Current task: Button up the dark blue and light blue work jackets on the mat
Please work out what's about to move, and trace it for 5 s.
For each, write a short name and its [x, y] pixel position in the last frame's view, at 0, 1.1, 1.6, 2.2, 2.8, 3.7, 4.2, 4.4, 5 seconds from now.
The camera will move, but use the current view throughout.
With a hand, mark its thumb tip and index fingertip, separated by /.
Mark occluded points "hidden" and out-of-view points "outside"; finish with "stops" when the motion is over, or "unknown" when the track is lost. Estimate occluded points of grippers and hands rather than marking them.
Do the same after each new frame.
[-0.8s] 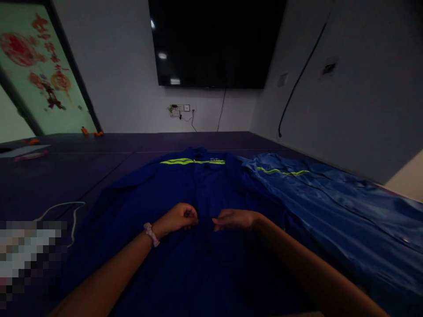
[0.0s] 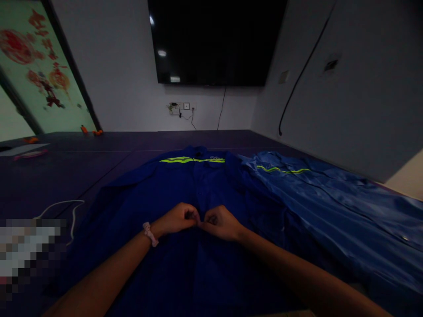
left hand: [199, 227]/[199, 227] [196, 212]/[193, 213] [201, 221]/[198, 221] [206, 227]/[202, 227] [203, 228]/[203, 229] [207, 229]/[202, 227] [201, 227]/[201, 228] [198, 231]/[201, 229] [201, 227]/[204, 227]
right hand: [198, 228]/[207, 232] [221, 219]/[211, 211] [218, 223]/[219, 222] [207, 223]/[209, 222] [205, 220]/[209, 223] [210, 227]/[207, 227] [208, 230]/[206, 228] stops

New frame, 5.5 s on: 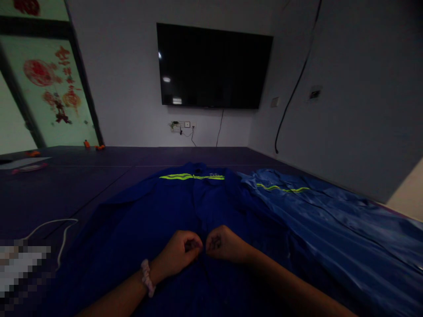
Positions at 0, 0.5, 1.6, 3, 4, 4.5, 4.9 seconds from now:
left hand: [200, 251]/[203, 253] [198, 252]/[197, 258] [201, 248]/[194, 260] [198, 251]/[194, 262] [195, 251]/[194, 258] [195, 249]/[194, 255] [195, 251]/[194, 254]

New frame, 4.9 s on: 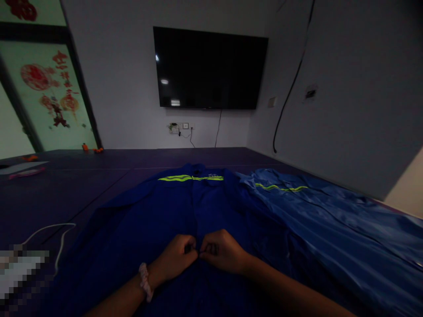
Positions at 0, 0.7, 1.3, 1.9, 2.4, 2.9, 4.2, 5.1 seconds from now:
left hand: [195, 253]/[193, 256] [194, 256]/[194, 257] [194, 253]/[194, 256] [194, 254]/[197, 255] [194, 254]/[196, 257] [195, 253]/[196, 256] [196, 264]/[195, 263] [198, 257]/[196, 260]
right hand: [202, 259]/[202, 257] [201, 259]/[202, 256] [202, 258]/[199, 253] [205, 257]/[203, 256] [204, 258]/[203, 255] [203, 257]/[203, 256] [199, 255]/[204, 254] [204, 271]/[202, 254]

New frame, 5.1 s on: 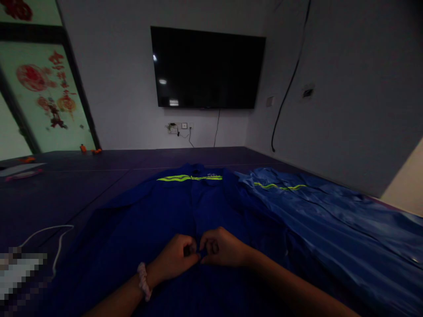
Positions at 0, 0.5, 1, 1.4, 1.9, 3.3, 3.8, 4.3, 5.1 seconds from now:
left hand: [197, 257]/[195, 260] [209, 293]/[201, 288] outside/[200, 308] outside/[200, 316] outside [209, 313]/[199, 302] [201, 301]/[193, 295] [204, 301]/[195, 294] [200, 296]/[195, 290]
right hand: [203, 270]/[201, 254] [207, 264]/[204, 253] [217, 281]/[218, 264] [232, 301]/[229, 277] [234, 308]/[241, 273] [218, 292]/[214, 278] [210, 298]/[205, 288] [209, 296]/[207, 287] [207, 297]/[210, 285]

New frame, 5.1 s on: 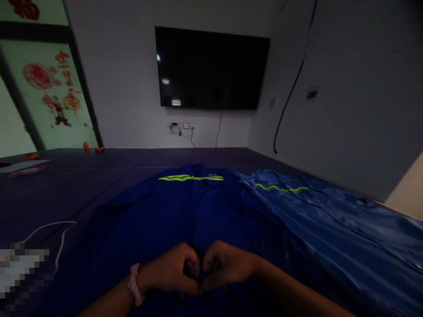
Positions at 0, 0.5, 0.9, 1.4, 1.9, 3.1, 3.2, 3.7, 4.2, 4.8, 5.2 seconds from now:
left hand: [199, 296]/[195, 289] [205, 300]/[192, 290] [207, 300]/[194, 286] [206, 299]/[194, 292] [202, 295]/[194, 292] [201, 308]/[202, 292] [202, 307]/[201, 292] [198, 305]/[195, 298] [198, 304]/[197, 298] [197, 298]/[194, 292] [198, 297]/[195, 290]
right hand: [206, 296]/[209, 285] [205, 298]/[208, 285] [206, 272]/[209, 285] [209, 294]/[206, 291] [212, 295]/[203, 288] [212, 301]/[205, 289] [212, 301]/[205, 289] [211, 299]/[205, 289] [215, 306]/[207, 289] [212, 308]/[211, 289] [209, 304]/[210, 290]

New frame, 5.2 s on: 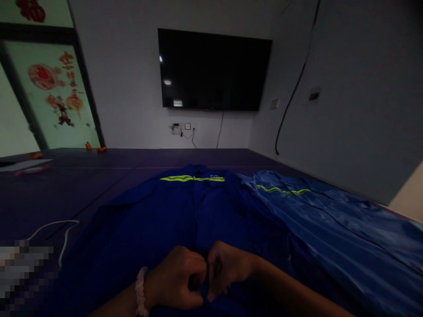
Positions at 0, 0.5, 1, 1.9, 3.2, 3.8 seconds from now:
dark blue work jacket: [196, 226] [196, 226] [196, 226] [195, 226] [195, 223] [195, 215]
left hand: [200, 298]/[197, 291] [197, 298]/[202, 292] [198, 297]/[202, 292] [217, 295]/[192, 291] [197, 236]/[186, 247] [171, 178]/[167, 172]
right hand: [211, 305]/[212, 291] [210, 289]/[208, 285] [209, 290]/[204, 287] [209, 294]/[206, 287] [206, 227]/[207, 230] [227, 176]/[227, 175]

